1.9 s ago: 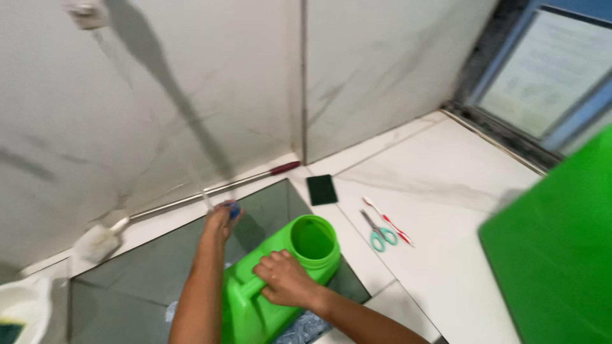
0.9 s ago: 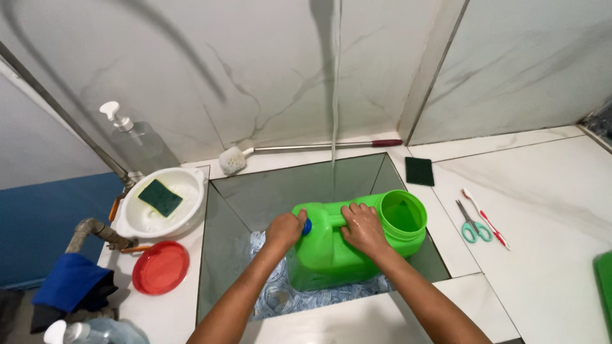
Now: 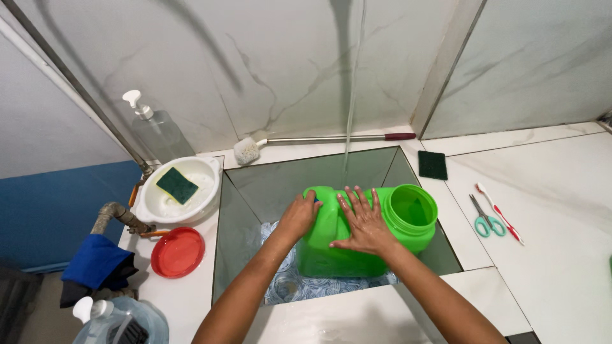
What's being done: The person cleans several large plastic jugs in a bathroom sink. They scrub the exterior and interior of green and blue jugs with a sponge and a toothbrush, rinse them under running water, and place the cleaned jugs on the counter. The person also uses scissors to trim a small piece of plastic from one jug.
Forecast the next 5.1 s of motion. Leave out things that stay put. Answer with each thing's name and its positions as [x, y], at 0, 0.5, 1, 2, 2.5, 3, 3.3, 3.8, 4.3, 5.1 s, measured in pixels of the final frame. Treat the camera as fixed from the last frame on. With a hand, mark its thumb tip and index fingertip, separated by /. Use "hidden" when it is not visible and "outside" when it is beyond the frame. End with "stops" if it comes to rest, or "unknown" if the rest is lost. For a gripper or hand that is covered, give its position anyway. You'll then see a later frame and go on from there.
green plastic jug: [359, 234] [359, 233] [387, 243] [374, 239] stops
small blue cap: [315, 200] [322, 193] [344, 220] [334, 247] stops
large red lid: [178, 252] [178, 252] [178, 252] [323, 171] [350, 164] [349, 146] [339, 147] [349, 157] [321, 149] [324, 134]
red and white toothbrush: [499, 212] [499, 212] [499, 212] [499, 212] [499, 212] [499, 212] [499, 212] [499, 212] [499, 212] [353, 157]
left hand: [320, 203]/[312, 196] [327, 197]/[319, 191] [350, 226]/[342, 218] [314, 176]/[319, 178] [341, 160]/[342, 160] [320, 164]/[318, 155] [319, 160]/[326, 164] [319, 152]/[346, 156] [288, 153]/[316, 155] [295, 146]/[321, 146]
right hand: [330, 243]/[339, 194] [341, 226]/[346, 189] [350, 159]/[355, 170] [339, 144]/[335, 149] [339, 150]/[334, 148] [350, 176]/[340, 172] [336, 183]/[328, 173] [332, 144]/[325, 149] [505, 200]/[511, 198] [382, 175]/[358, 154]

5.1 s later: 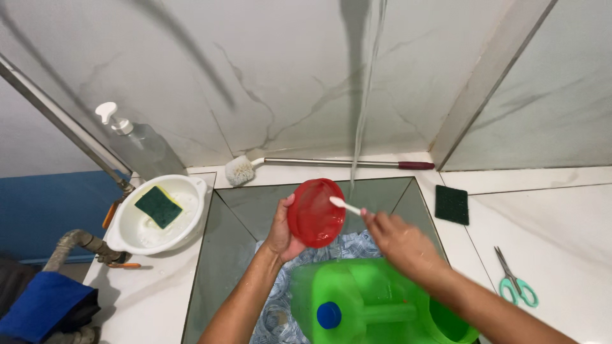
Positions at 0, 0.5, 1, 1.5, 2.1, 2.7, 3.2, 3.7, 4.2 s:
green plastic jug: [375, 302] [375, 302] [375, 302] [375, 302] [375, 302] [375, 302] [367, 307] [354, 311] [477, 296]
small blue cap: [329, 314] [329, 314] [329, 314] [329, 314] [329, 314] [329, 314] [329, 314] [299, 294] [401, 168]
large red lid: [317, 212] [315, 211] [315, 214] [334, 229] [356, 200] [398, 252] [451, 315] [424, 289] outside
red and white toothbrush: [358, 210] [357, 195] [359, 209] [351, 227] [457, 206] [542, 310] outside outside outside
teal-handled scissors: [514, 282] [514, 282] [514, 282] [514, 282] [514, 282] [514, 282] [517, 304] outside outside
left hand: [290, 195]/[322, 192] [284, 195]/[315, 188] [289, 194]/[325, 193] [321, 197]/[347, 207] [349, 177]/[348, 188] [415, 280]/[403, 231] outside/[476, 323] [355, 288]/[369, 277] [541, 211]/[570, 191]
right hand: [390, 235]/[365, 206] [363, 201]/[366, 202] [368, 211]/[370, 212] [357, 228]/[363, 223] [459, 223]/[460, 209] [542, 322]/[553, 309] [502, 303]/[515, 288] outside [423, 342]/[426, 324]

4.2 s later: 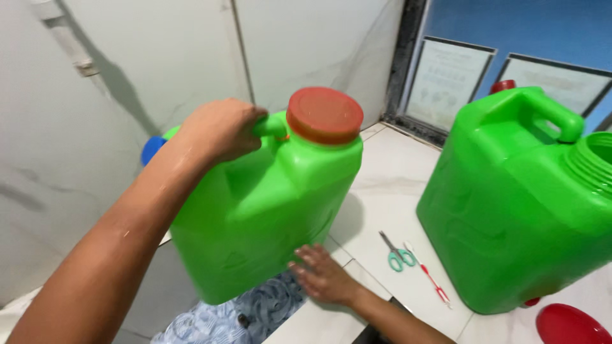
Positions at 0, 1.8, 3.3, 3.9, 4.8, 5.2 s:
green plastic jug: [263, 205] [359, 123] stops
small blue cap: [153, 151] [330, 79] stops
large red lid: [324, 115] [390, 45] stops
blue plastic jug: hidden hidden outside outside outside [164, 302]
large blue lid: hidden hidden hidden outside hidden [195, 230]
white plastic seal band: hidden hidden outside outside hidden [210, 266]
left hand: [249, 141]/[258, 127] [313, 247]/[289, 224] outside outside unknown
right hand: [299, 280]/[289, 263] [559, 254]/[578, 247] outside outside [253, 285]/[245, 287] [376, 231]/[378, 228]

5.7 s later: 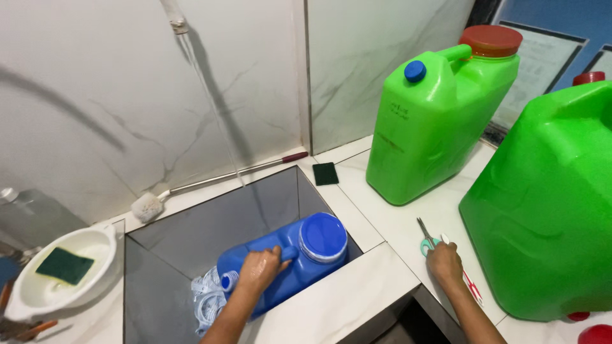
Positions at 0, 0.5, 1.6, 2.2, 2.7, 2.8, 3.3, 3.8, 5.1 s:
teal-handled scissors: [428, 242] [296, 222] [253, 236] [343, 218] [190, 291] [186, 280] [182, 278] [197, 272] [72, 332]
blue plastic jug: [282, 260] [285, 267] [283, 271] [276, 270] [190, 319] [192, 321] [182, 335] [203, 319] [177, 321]
large blue lid: [323, 235] [340, 235] [335, 236] [334, 237] [225, 294] [225, 299] [223, 309] [236, 303] [169, 310]
white plastic seal band: [322, 257] hidden [328, 254] [327, 255] [235, 320] [239, 323] [243, 326] [253, 321] [163, 287]
left hand: [290, 262]/[274, 256] [260, 288]/[256, 271] [242, 268]/[240, 283] [279, 274]/[272, 256] [210, 283]/[205, 275] [211, 294]/[202, 289] [207, 293]/[196, 284] [219, 283]/[207, 288] [154, 303]/[148, 289]
right hand: [428, 249]/[438, 250] [305, 232]/[305, 219] [280, 235]/[287, 228] [354, 210]/[356, 211] [217, 283]/[223, 267] [209, 276]/[217, 269] [206, 271]/[210, 262] [210, 274]/[221, 264] [162, 300]/[155, 282]

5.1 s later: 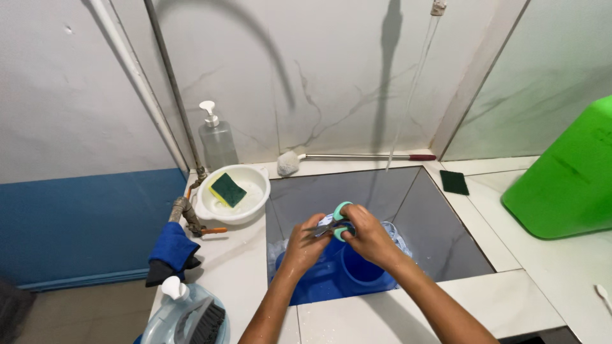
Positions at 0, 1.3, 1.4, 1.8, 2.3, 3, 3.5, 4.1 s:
teal-handled scissors: [335, 223] [249, 266] stops
blue plastic jug: [339, 270] [339, 270] [339, 270] [339, 270] [339, 270] [339, 270] [339, 270] [347, 258]
large blue lid: [325, 244] [313, 246] [313, 248] [298, 256] [293, 237] [362, 214] [325, 208] [230, 245]
yellow and green sponge: [228, 190] [228, 190] [228, 190] [235, 197] [245, 192] [338, 186] [324, 176] [230, 208]
left hand: [334, 231]/[329, 220] [292, 247]/[296, 244] [298, 251]/[297, 248] [305, 249]/[303, 249] [296, 237]/[302, 234] [334, 201]/[350, 201] [310, 208]/[318, 206] [316, 277]/[316, 267]
right hand: [342, 231]/[343, 215] [260, 269]/[253, 261] [256, 277]/[254, 278] [245, 210]/[250, 199] [246, 192]/[245, 181] [342, 187]/[339, 191] [322, 185]/[319, 182] [235, 219]/[226, 205]

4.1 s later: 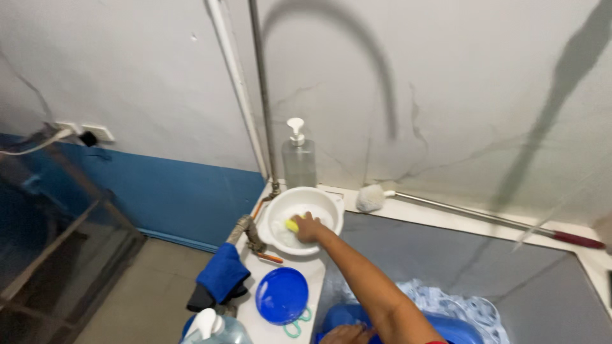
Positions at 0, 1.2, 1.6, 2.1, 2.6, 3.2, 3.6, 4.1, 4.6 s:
blue plastic jug: [411, 330] [435, 287] [419, 290] [401, 283] [387, 282] [387, 273] [393, 274] [425, 287] [430, 271]
yellow and green sponge: [293, 226] [448, 208] [438, 238] [412, 314] [399, 329] [384, 271] [421, 298] [445, 266] [456, 228]
left hand: [367, 332]/[370, 320] [417, 277]/[393, 271] [403, 261]/[388, 271] [356, 253]/[343, 257] [335, 260]/[325, 271] [336, 263]/[326, 275] [339, 258]/[331, 268] [388, 261]/[380, 264] [404, 247]/[391, 233]
right hand: [296, 235]/[290, 217] [453, 211]/[440, 209] [437, 245]/[432, 237] [391, 328]/[384, 310] [399, 323]/[398, 312] [375, 296]/[377, 274] [407, 301]/[422, 290] [441, 260]/[430, 261] [439, 239]/[439, 232]

